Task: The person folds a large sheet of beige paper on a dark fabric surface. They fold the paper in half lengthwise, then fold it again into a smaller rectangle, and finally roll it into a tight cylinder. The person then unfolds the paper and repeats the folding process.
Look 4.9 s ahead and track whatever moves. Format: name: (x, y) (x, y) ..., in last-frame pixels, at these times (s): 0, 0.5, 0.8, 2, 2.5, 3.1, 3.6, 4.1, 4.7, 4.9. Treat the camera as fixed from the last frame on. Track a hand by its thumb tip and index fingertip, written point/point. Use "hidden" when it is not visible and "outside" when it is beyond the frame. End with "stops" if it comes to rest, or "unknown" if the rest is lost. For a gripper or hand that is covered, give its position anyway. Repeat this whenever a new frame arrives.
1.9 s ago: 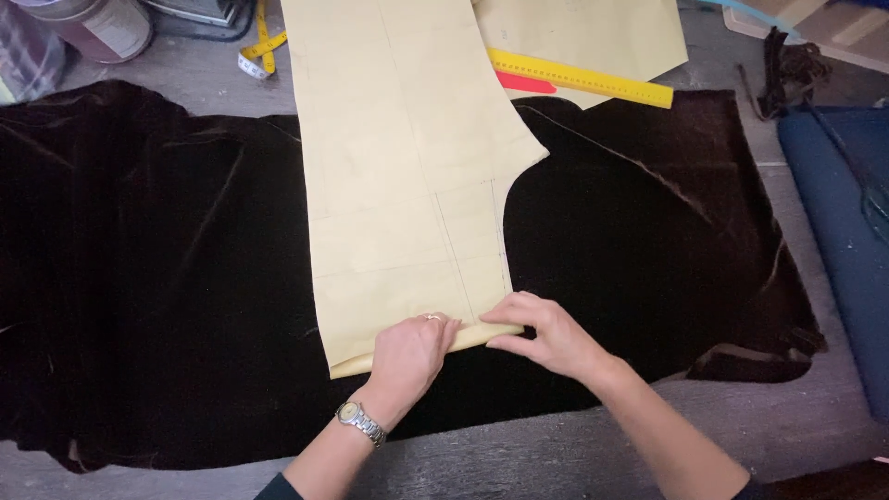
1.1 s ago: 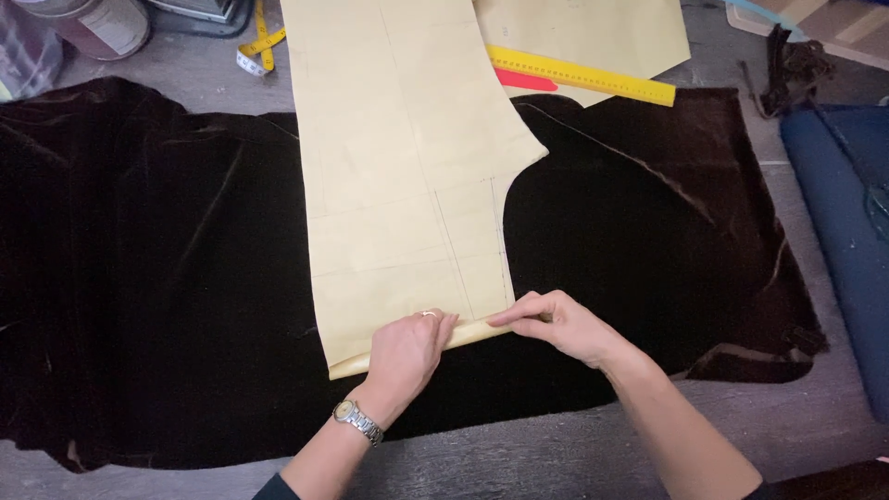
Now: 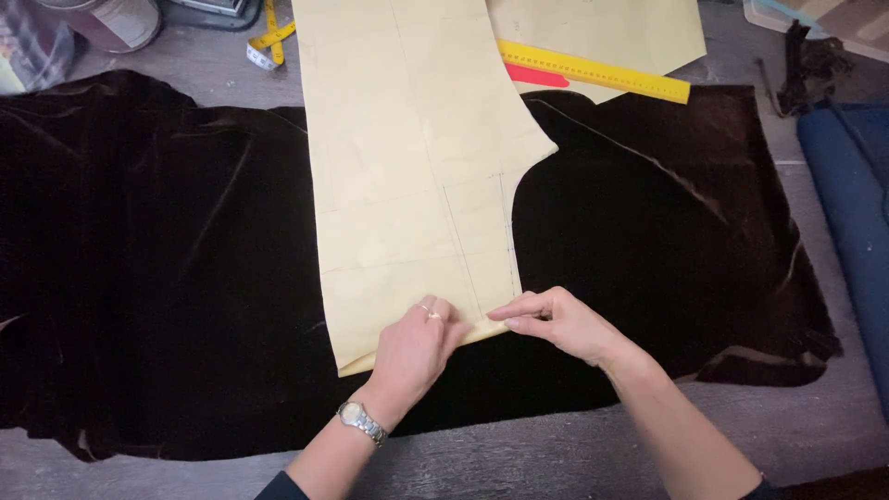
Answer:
left hand: (466, 329)/(448, 327) (486, 339)/(470, 336) (490, 328)/(482, 337) (372, 351)/(353, 342) (475, 338)/(479, 315) (474, 337)/(470, 329) (471, 336)/(469, 329) (472, 331)/(464, 332) (466, 326)/(455, 329) (464, 324)/(452, 327)
right hand: (506, 327)/(488, 315) (506, 328)/(489, 312) (505, 322)/(491, 312) (503, 311)/(491, 308) (506, 309)/(489, 303) (515, 336)/(501, 312) (514, 323)/(505, 304) (511, 328)/(501, 313) (511, 317)/(514, 315) (512, 313)/(521, 308)

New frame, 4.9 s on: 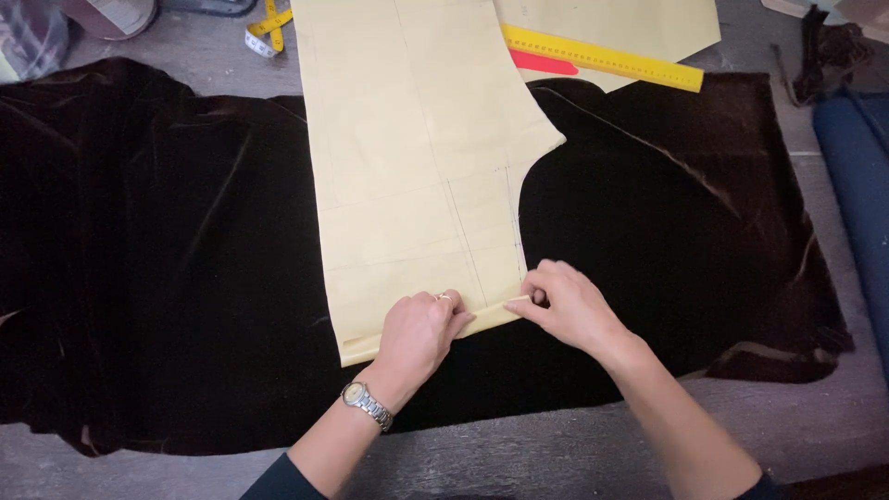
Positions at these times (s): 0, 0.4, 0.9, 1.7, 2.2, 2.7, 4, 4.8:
left hand: (465, 318)/(454, 322) (464, 318)/(451, 319) (403, 348)/(394, 326) (341, 329)/(359, 316) (361, 332)/(373, 317) (466, 340)/(459, 319) (465, 329)/(462, 318) (458, 317)/(451, 318)
right hand: (515, 308)/(524, 302) (485, 331)/(476, 316) (486, 328)/(479, 314) (491, 325)/(480, 313) (491, 325)/(478, 310) (496, 323)/(484, 312) (498, 323)/(496, 310) (494, 327)/(493, 316)

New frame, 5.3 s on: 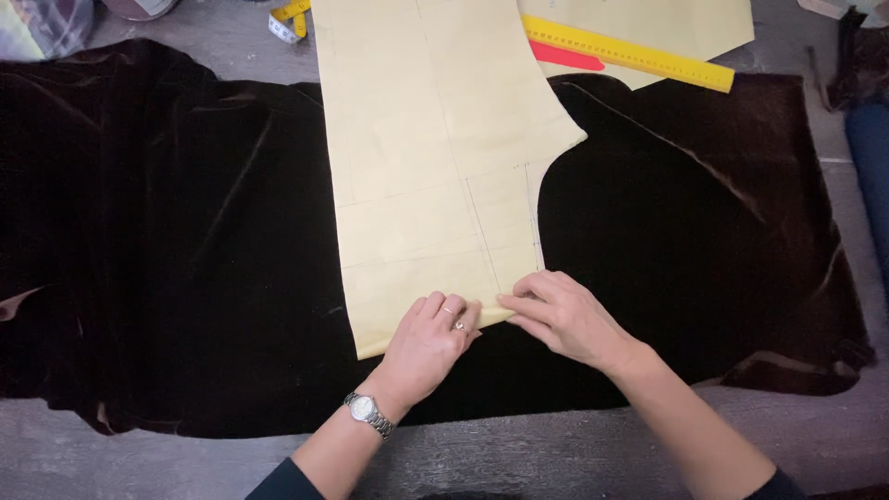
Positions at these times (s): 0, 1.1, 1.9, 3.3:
left hand: (479, 329)/(472, 313) (467, 332)/(464, 316) (453, 335)/(434, 313) (368, 310)/(380, 312)
right hand: (510, 319)/(508, 309) (490, 321)/(487, 311) (474, 319)/(495, 304) (471, 331)/(500, 312)

